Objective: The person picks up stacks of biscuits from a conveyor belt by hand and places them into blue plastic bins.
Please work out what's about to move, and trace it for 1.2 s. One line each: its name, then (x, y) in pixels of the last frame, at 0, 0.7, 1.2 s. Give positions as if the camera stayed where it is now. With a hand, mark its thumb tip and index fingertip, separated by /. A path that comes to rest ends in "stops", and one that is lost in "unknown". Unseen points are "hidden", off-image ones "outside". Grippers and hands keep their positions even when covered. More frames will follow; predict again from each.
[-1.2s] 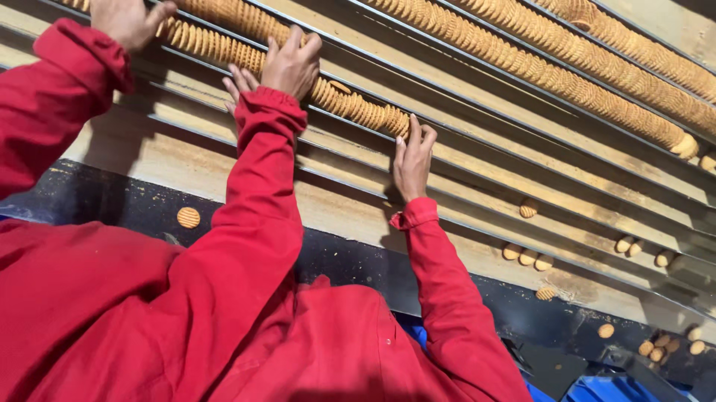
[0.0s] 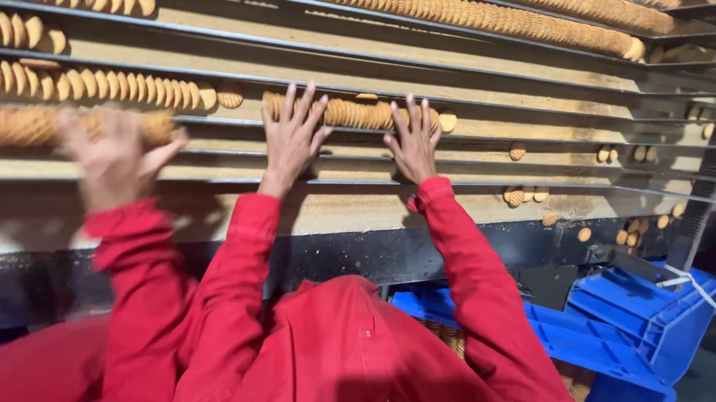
stack of round biscuits: (352, 114) (519, 296) (525, 391)
left hand: (331, 126)/(323, 98) (489, 291)/(509, 268) (521, 376)/(543, 379)
right hand: (389, 133)/(396, 105) (520, 319)/(553, 311) outside

